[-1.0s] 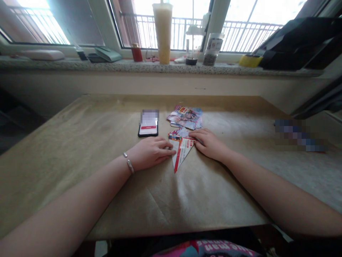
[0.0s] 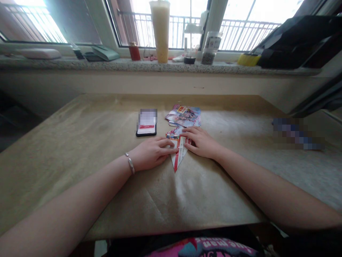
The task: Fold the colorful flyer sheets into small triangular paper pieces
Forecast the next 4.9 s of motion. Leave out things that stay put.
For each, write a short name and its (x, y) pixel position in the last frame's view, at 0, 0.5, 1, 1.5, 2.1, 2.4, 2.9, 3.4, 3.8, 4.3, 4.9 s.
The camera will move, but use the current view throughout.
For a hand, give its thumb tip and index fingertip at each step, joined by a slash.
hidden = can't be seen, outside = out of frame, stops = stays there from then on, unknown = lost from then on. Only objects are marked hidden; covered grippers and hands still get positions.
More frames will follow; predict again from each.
left hand: (169, 154)/(180, 152) (169, 153)/(180, 148) (175, 163)/(181, 156) (175, 154)/(180, 136) (164, 140)/(169, 139) (166, 152)/(171, 149) (172, 159)/(176, 149) (170, 163)/(182, 154) (170, 162)/(180, 155) (169, 157)/(180, 154) (170, 159)/(181, 158)
right hand: (184, 144)/(181, 137) (189, 140)/(194, 148) (188, 158)/(181, 139) (187, 161)/(178, 139) (187, 159)/(177, 141) (188, 158)/(179, 144) (190, 156)/(184, 154) (193, 144)/(186, 142) (193, 142)/(186, 143) (189, 147)/(184, 146) (187, 144)/(185, 143)

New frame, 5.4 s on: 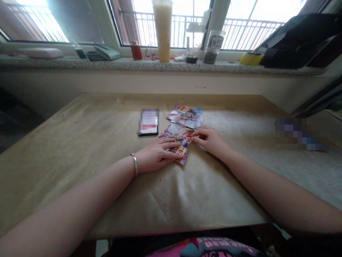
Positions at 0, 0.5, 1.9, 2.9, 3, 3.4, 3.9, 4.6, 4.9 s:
left hand: (173, 159)/(184, 158) (175, 164)/(186, 156) (176, 164)/(184, 158) (178, 157)/(183, 132) (178, 155)/(182, 131) (176, 148)/(178, 131) (174, 143)/(177, 141) (181, 145)/(181, 141) (184, 140)/(181, 141)
right hand: (191, 138)/(190, 137) (193, 134)/(193, 134) (191, 144)/(192, 140) (188, 146)/(186, 144) (187, 146)/(185, 145) (187, 144)/(182, 145) (186, 147)/(181, 141) (187, 145)/(185, 146) (188, 143)/(186, 141)

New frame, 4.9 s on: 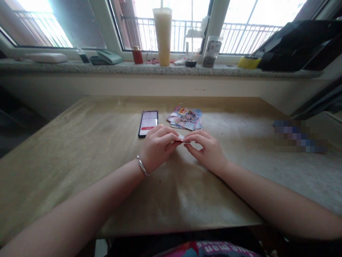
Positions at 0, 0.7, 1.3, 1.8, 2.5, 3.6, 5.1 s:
partly folded colorful flyer sheet: (181, 141) (184, 137) stops
left hand: (182, 141)/(180, 142) (184, 140)/(184, 136) (184, 142)/(184, 141) (180, 140)/(179, 141) (180, 140)/(179, 140) (182, 140)/(181, 143) (183, 144)/(182, 146)

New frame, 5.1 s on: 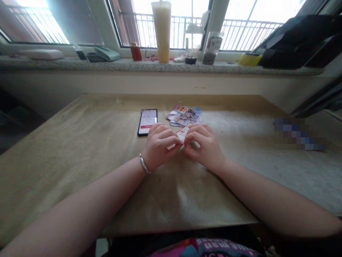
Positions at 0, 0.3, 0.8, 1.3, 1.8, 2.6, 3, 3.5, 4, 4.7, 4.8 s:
partly folded colorful flyer sheet: (182, 135) (182, 134) (182, 133) (183, 131) (184, 131) (180, 133) (181, 135) (180, 139) (179, 144) stops
left hand: (182, 143)/(181, 145) (181, 142)/(180, 145) (180, 141)/(178, 144) (179, 141)/(177, 144) (179, 142)/(177, 141) (168, 134)/(176, 136) (170, 138)/(175, 139) (169, 137)/(173, 136) (172, 139)/(169, 141) (177, 153)/(184, 147) (178, 153)/(185, 147)
right hand: (187, 142)/(186, 144) (188, 141)/(187, 144) (190, 140)/(188, 142) (192, 139)/(190, 140) (190, 139)/(190, 143) (192, 139)/(192, 141) (192, 136)/(191, 132) (192, 145)/(191, 148) (194, 149)/(194, 152) (190, 148)/(187, 150) (189, 147)/(186, 149)

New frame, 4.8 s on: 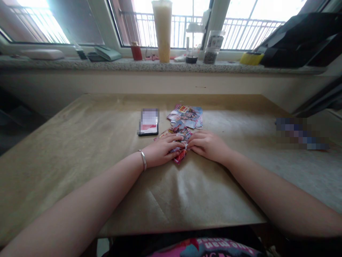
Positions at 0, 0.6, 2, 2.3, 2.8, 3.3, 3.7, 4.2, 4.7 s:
left hand: (179, 153)/(186, 147) (179, 154)/(187, 147) (179, 156)/(189, 150) (180, 157)/(189, 151) (183, 159)/(190, 150) (183, 160)/(186, 146) (183, 161)/(185, 131) (183, 170)/(185, 128) (182, 150)/(182, 122)
right hand: (191, 147)/(188, 149) (191, 142)/(191, 143) (192, 140)/(197, 137) (192, 140)/(194, 137) (191, 136)/(194, 130) (192, 138)/(197, 140) (191, 143)/(191, 139) (189, 145)/(190, 143) (189, 142)/(187, 142)

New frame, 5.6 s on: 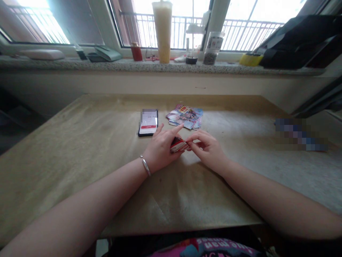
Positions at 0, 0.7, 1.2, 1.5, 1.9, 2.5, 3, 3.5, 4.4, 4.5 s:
partly folded colorful flyer sheet: (180, 145) (180, 141) (182, 138) (185, 135) (184, 136) (184, 140) (182, 136) (183, 140) (185, 145) (185, 145)
left hand: (182, 149)/(184, 127) (184, 146)/(186, 131) (185, 149)/(180, 139) (184, 152)/(186, 148) (181, 151)/(188, 148) (184, 158)/(190, 154) (183, 158)/(189, 152) (185, 161)/(192, 157) (185, 166)/(187, 128) (185, 167)/(186, 128)
right hand: (189, 144)/(186, 144) (186, 145)/(187, 145) (190, 138)/(192, 139) (194, 131)/(197, 134) (190, 135)/(196, 137) (192, 137)/(194, 137) (190, 139)/(192, 137) (192, 137)/(194, 136) (192, 139)/(191, 139) (190, 139)/(191, 139)

